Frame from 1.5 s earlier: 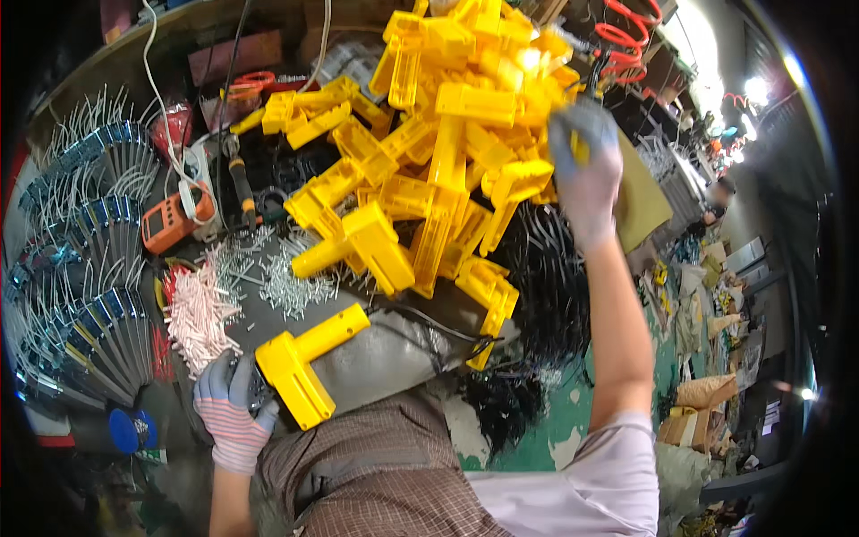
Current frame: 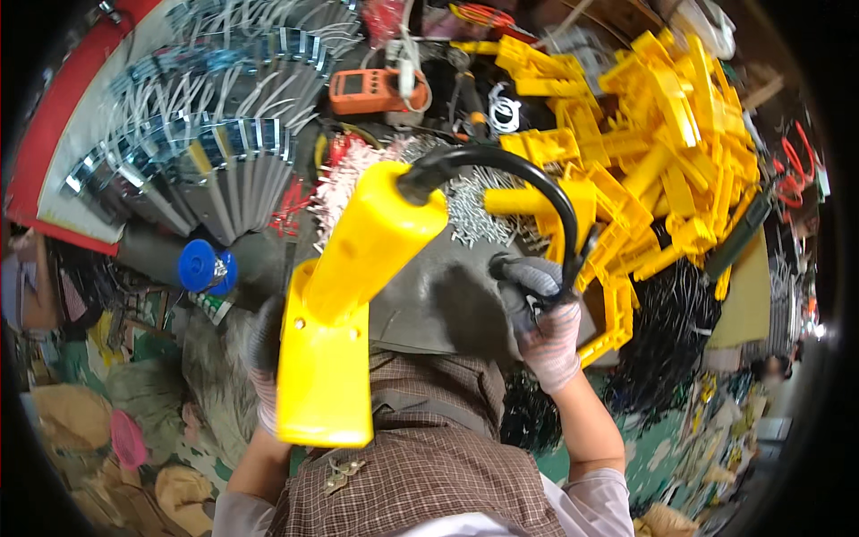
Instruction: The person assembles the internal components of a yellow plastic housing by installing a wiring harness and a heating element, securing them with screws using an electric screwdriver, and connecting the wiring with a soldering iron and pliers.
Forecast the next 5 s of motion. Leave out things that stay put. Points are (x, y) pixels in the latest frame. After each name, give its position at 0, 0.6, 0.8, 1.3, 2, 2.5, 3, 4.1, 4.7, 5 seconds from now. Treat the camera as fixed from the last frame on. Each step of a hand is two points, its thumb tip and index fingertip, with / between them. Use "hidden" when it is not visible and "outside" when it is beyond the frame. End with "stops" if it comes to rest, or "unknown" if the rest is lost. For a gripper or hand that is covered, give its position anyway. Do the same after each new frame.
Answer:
assembled yellow tool with metal plate and black cord: (336, 309) (363, 310) (360, 305) (349, 299) (361, 297) (358, 298) (404, 271) (352, 292) stops
green and white sticker sheet: (211, 306) (211, 306) (211, 306) (211, 306) (211, 306) (211, 306) (211, 306) (236, 317) (233, 341) (231, 335)
left hand: (308, 358)/(291, 309) (342, 354)/(345, 328) (337, 350)/(341, 333) (329, 343)/(326, 330) (339, 346)/(332, 329) (336, 351)/(327, 331) (200, 345)/(206, 341) (241, 316)/(240, 298) (247, 333)/(256, 308) (254, 328)/(259, 307)
right hand: (501, 290)/(507, 262) (367, 29)/(363, 29) (396, 31)/(395, 23) (412, 7)/(411, 1) (414, 48)/(425, 43) (402, 52)/(412, 41) (430, 52)/(432, 44) (277, 304)/(247, 295) (264, 328)/(263, 305) (262, 326)/(259, 304)

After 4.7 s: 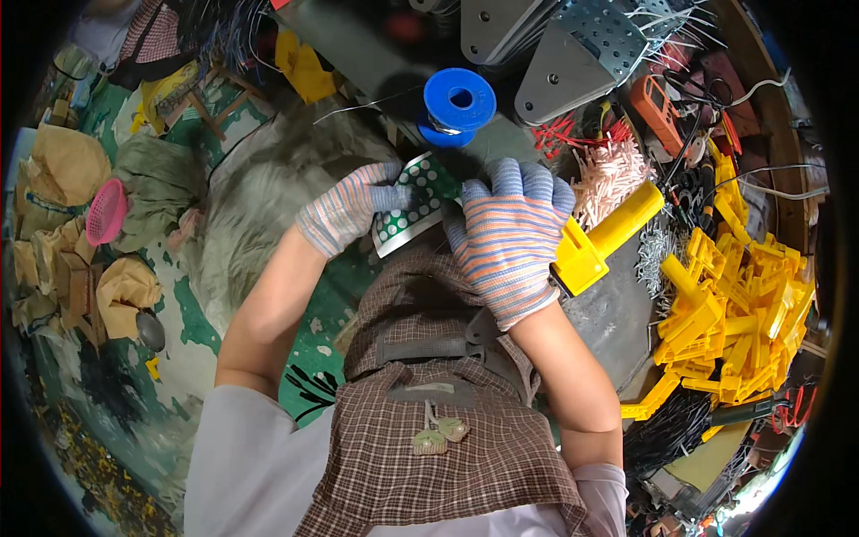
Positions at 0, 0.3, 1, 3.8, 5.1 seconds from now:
assembled yellow tool with metal plate and black cord: (580, 255) (580, 255) (580, 255) (236, 253) hidden
green and white sticker sheet: (413, 201) (413, 191) (416, 180) (451, 188) (451, 188)
left hand: (412, 199)/(429, 180) (426, 200)/(438, 182) (437, 194)/(442, 180) (162, 222)/(162, 220) (372, 276)/(367, 271)
right hand: (453, 213)/(473, 191) (450, 208)/(469, 186) (450, 205)/(465, 179) (734, 156)/(730, 150) (792, 168)/(776, 144)

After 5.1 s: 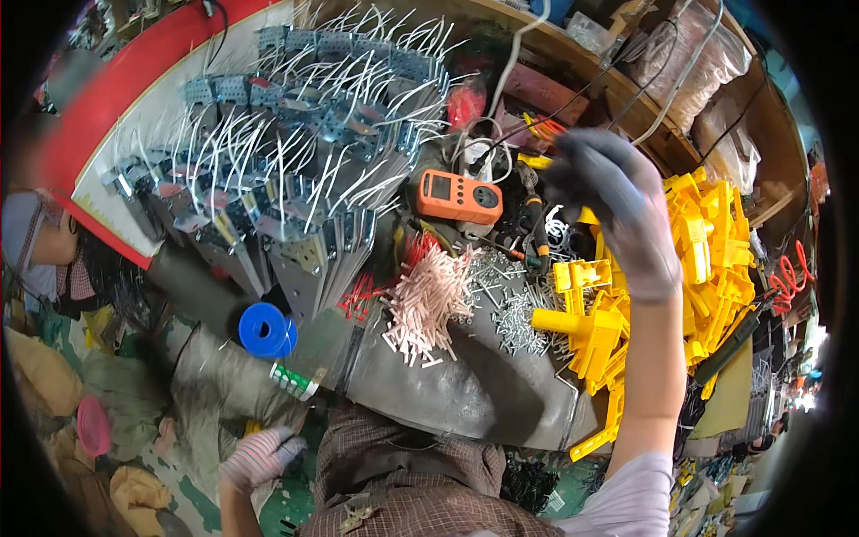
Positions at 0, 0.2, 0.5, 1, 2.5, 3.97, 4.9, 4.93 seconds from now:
metal heating element with white wires: hidden hidden hidden (467, 398) (446, 404) (496, 414) stops
yellow housing with tubular handle: (591, 333) (591, 333) (591, 333) (591, 333) (591, 333) (482, 346) (483, 388) (477, 376)
left hand: (300, 445)/(298, 441) (288, 387)/(288, 376) (328, 282)/(284, 266) (431, 423)/(439, 395) (494, 423)/(501, 408) (509, 410)/(503, 366) (475, 418)/(476, 385) (473, 417)/(467, 380)
right hand: (595, 156)/(568, 145) (616, 322)/(597, 307) (555, 404)/(542, 395) (614, 345)/(603, 334) (510, 436)/(525, 428) (569, 393)/(580, 370) (539, 416)/(551, 388) (546, 413)/(557, 385)

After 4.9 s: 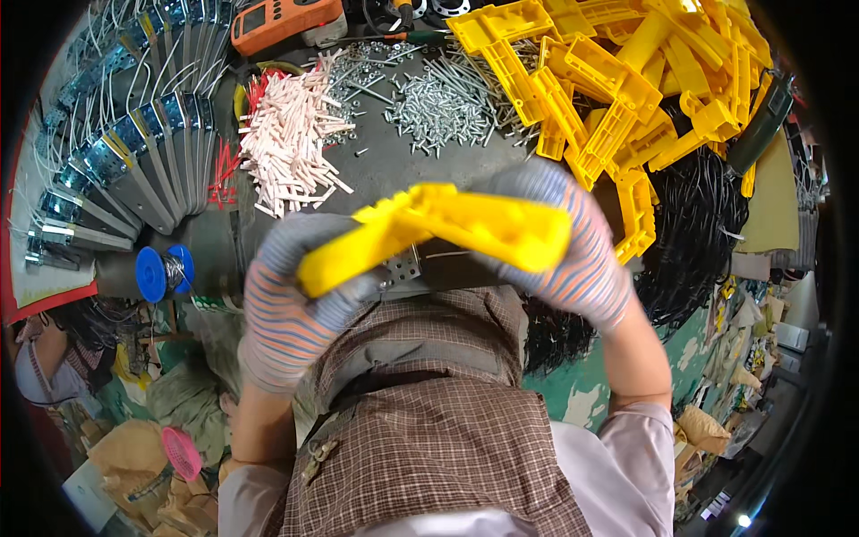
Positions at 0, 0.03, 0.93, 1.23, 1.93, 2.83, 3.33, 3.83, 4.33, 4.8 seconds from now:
yellow housing with tubular handle: (416, 222) (399, 209) (422, 180) (430, 172) (425, 147) (382, 136) (531, 218) (540, 215) (542, 201) (542, 199)
heap of yellow plastic housing parts: (644, 74) (644, 74) (644, 74) (644, 74) (644, 74) (644, 74) (644, 74) (644, 74) (644, 74) outside
long silver screw: hidden hidden (466, 175) (457, 200) (455, 151) hidden hidden hidden hidden hidden
left hand: (372, 275)/(344, 227) (361, 276)/(325, 225) (403, 249)/(363, 207) (407, 242)/(368, 205) (415, 210)/(373, 173) (370, 194)/(329, 156) (514, 248)/(499, 209) (530, 232)/(513, 182) (544, 210)/(517, 166) (543, 209)/(518, 165)
right hand: (487, 240)/(485, 190) (491, 233)/(488, 182) (492, 178)/(495, 159) (466, 223)/(474, 204) (474, 156)/(490, 148) (520, 205)/(505, 212) unknown

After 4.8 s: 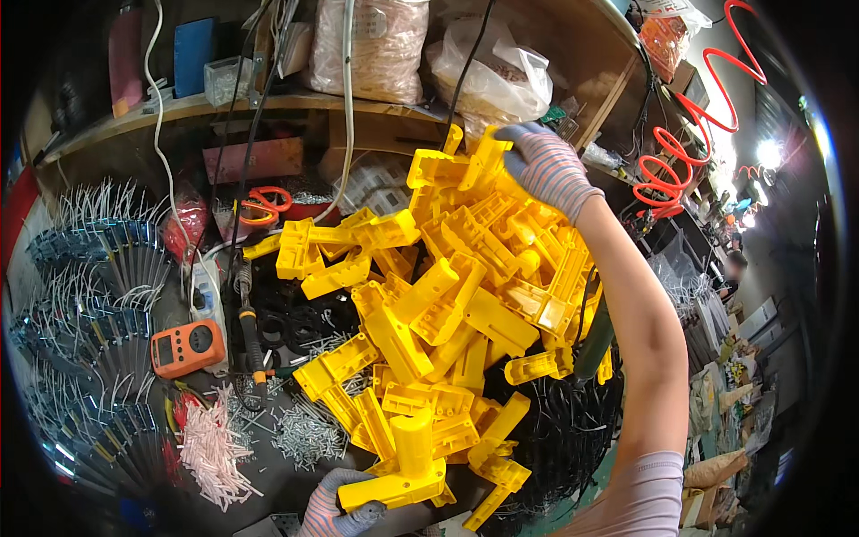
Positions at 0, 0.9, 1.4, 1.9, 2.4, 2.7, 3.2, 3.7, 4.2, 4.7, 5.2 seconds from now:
yellow housing with tubular handle: (405, 474) (412, 474) (417, 471) (381, 464) (331, 471) (345, 479) (317, 491) (336, 502) (312, 505) (308, 492) (317, 491)
yellow L-shaped housing cover: (501, 483) (501, 483) (501, 483) (501, 483) (501, 483) (501, 483) (506, 478) (588, 380) hidden hidden hidden
heap of yellow plastic housing parts: (470, 275) (473, 279) (472, 268) (485, 269) (463, 295) (471, 318) (471, 318) (471, 318) (471, 318) (456, 327) (459, 273)
left hand: (380, 511)/(367, 476) (384, 513)/(372, 478) (389, 507)/(379, 474) (346, 503)/(336, 474) (289, 514)/(292, 470) (307, 511)/(304, 479) (279, 532)/(278, 487) outside/(287, 500) outside/(270, 504) (273, 527)/(273, 495) (281, 523)/(274, 492)
right hand: (509, 163)/(497, 138) (503, 203)/(530, 183) (497, 178)/(500, 169) (434, 357)/(411, 308) (468, 290)/(436, 255) (527, 455)/(529, 429) (489, 516)/(520, 478) (552, 443)/(585, 406) (418, 506)/(427, 474) (410, 436)/(425, 389) (421, 333)/(461, 279)

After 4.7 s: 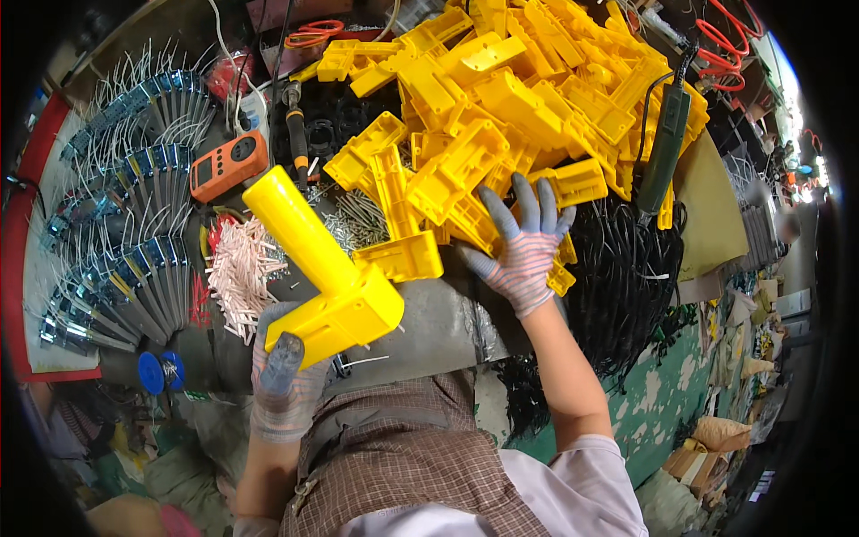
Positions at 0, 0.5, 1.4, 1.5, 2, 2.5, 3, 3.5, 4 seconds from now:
metal heating element with white wires: (326, 368) (326, 368) (326, 368) (324, 367) (317, 365) (318, 367) (343, 357) (334, 364) (331, 368)
yellow housing with tubular handle: (338, 295) (349, 292) (377, 324) (380, 332) (410, 316) (368, 322) (403, 321) (392, 332) (389, 334)
dark green electric screwdriver: (663, 150) (663, 150) (663, 150) (663, 150) (663, 150) (663, 150) (663, 150) (642, 141) (696, 165)
heap of yellow plastic housing parts: (517, 121) (519, 73) (496, 123) stops
left hand: (288, 339)/(297, 304) (298, 332)/(299, 297) (327, 342)/(323, 311) (343, 352)/(342, 317) (372, 393)/(329, 321) (367, 383)/(333, 326) (396, 373)/(371, 318) (378, 377)/(357, 330) (378, 379)/(356, 332)
right hand: (460, 254)/(482, 195) (480, 133)/(522, 82) (503, 206)/(501, 155) (452, 333)/(420, 290) (427, 353)/(429, 309) (382, 348)/(381, 311) (383, 403)/(428, 324) (647, 141)/(664, 122) (698, 119)/(683, 116)

